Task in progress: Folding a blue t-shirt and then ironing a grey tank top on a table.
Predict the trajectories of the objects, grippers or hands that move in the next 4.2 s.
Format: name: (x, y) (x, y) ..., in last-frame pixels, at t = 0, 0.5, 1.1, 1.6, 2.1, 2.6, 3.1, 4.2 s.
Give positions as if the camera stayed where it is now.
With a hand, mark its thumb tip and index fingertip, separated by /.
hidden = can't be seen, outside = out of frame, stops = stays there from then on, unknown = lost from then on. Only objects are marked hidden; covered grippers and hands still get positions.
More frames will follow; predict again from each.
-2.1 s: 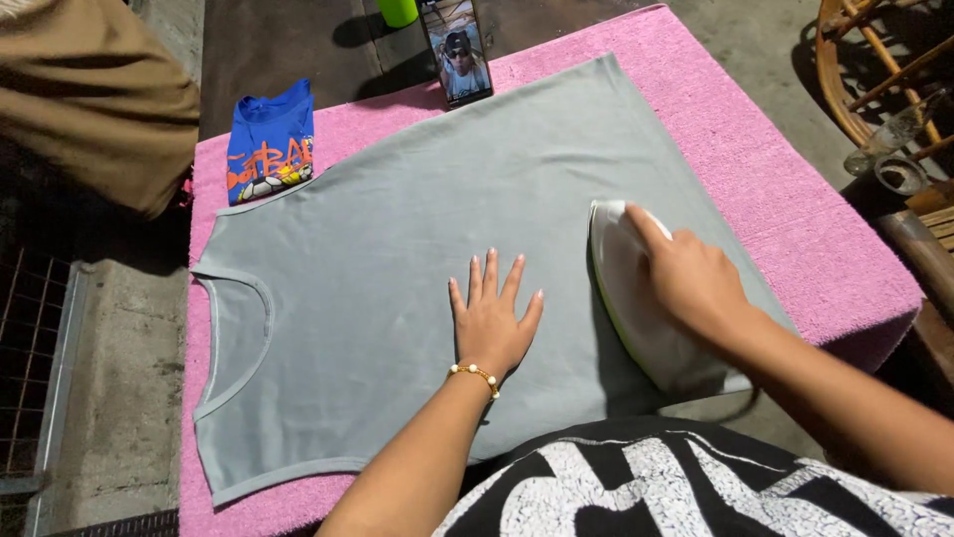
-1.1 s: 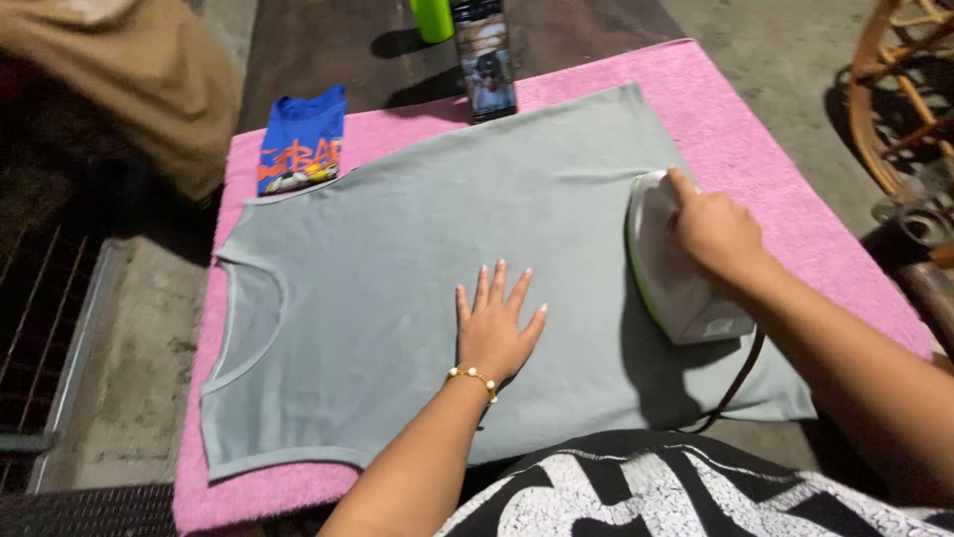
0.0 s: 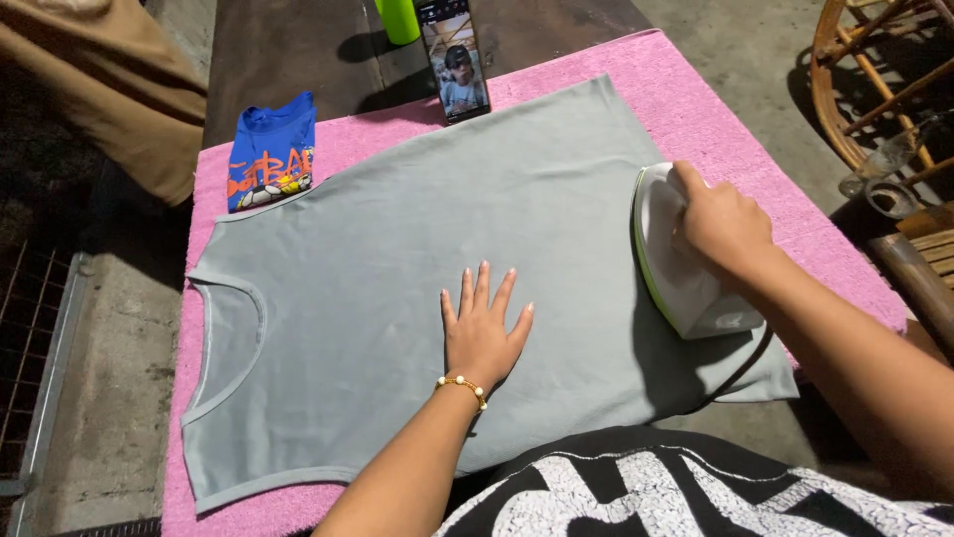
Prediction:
white and green clothes iron: (690, 257) (714, 303) (687, 316) (668, 259) (699, 324) (668, 243) (718, 320) (633, 297)
left hand: (529, 309)/(509, 271) (527, 309)/(510, 271) (571, 299)/(553, 260) (576, 304)/(560, 265) (580, 308)/(563, 267) (583, 315)/(565, 272) (588, 313)/(569, 270) (541, 294)/(546, 265)
right hand: (680, 229)/(680, 165) (703, 275)/(709, 206) (685, 285)/(679, 219) (660, 223)/(658, 170) (690, 293)/(682, 227) (656, 213)/(654, 159) (715, 299)/(708, 229) (624, 277)/(589, 217)

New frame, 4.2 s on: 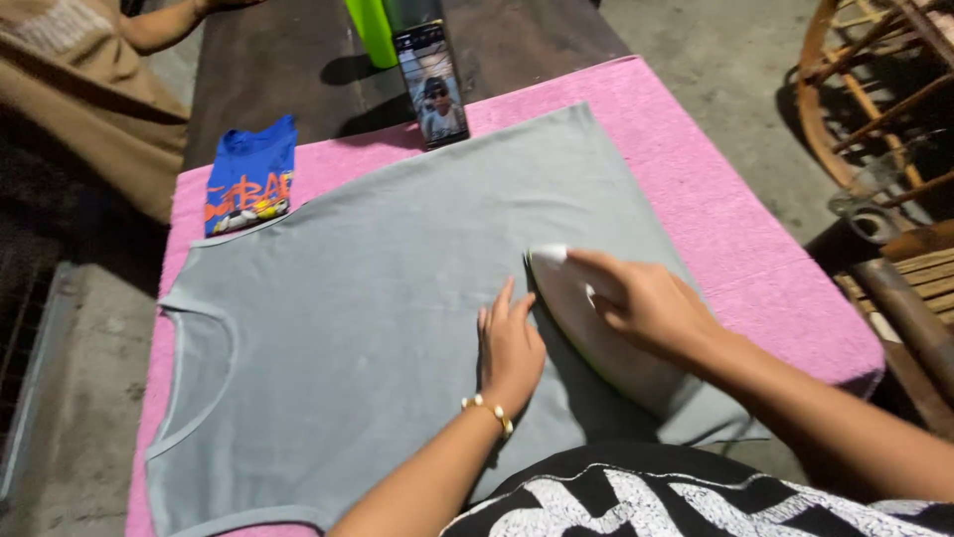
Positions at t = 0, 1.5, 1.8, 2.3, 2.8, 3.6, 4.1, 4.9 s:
white and green clothes iron: (614, 331) (615, 191) (639, 225) (616, 181) (638, 237) (539, 218) (567, 279) (565, 226)
left hand: (525, 322)/(531, 293) (480, 269)/(463, 241) (482, 270)/(464, 242) (481, 270)/(464, 242) (479, 270)/(463, 241) (479, 268)/(458, 239) (477, 266)/(455, 237) (470, 325)/(444, 294)
right hand: (605, 310)/(569, 251) (610, 162)/(595, 118) (627, 196)/(607, 155) (610, 157)/(595, 111) (627, 212)/(603, 168) (527, 188)/(508, 148) (559, 256)/(532, 204) (546, 198)/(531, 153)

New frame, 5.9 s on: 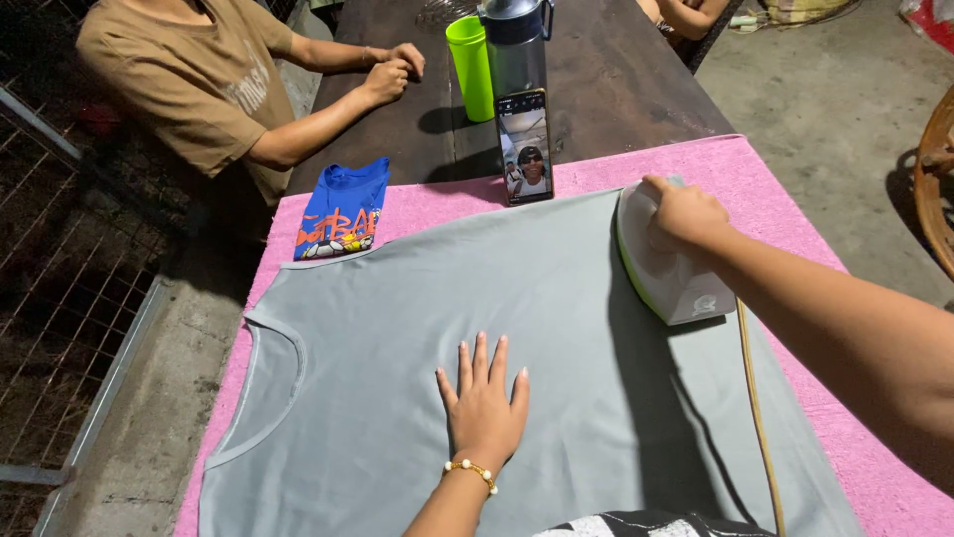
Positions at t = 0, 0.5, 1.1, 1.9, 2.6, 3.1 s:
white and green clothes iron: (669, 257) (696, 251) (706, 258) (722, 327) (769, 485) (764, 526)
left hand: (523, 375)/(500, 338) (521, 375)/(499, 339) (519, 374)/(496, 338) (507, 372)/(487, 334) (398, 432)/(368, 398) (286, 450)/(257, 427)
right hand: (661, 226)/(646, 180) (695, 234)/(679, 173) (704, 238)/(691, 181) (713, 296)/(704, 234) (767, 456)/(763, 368) (766, 500)/(775, 413)

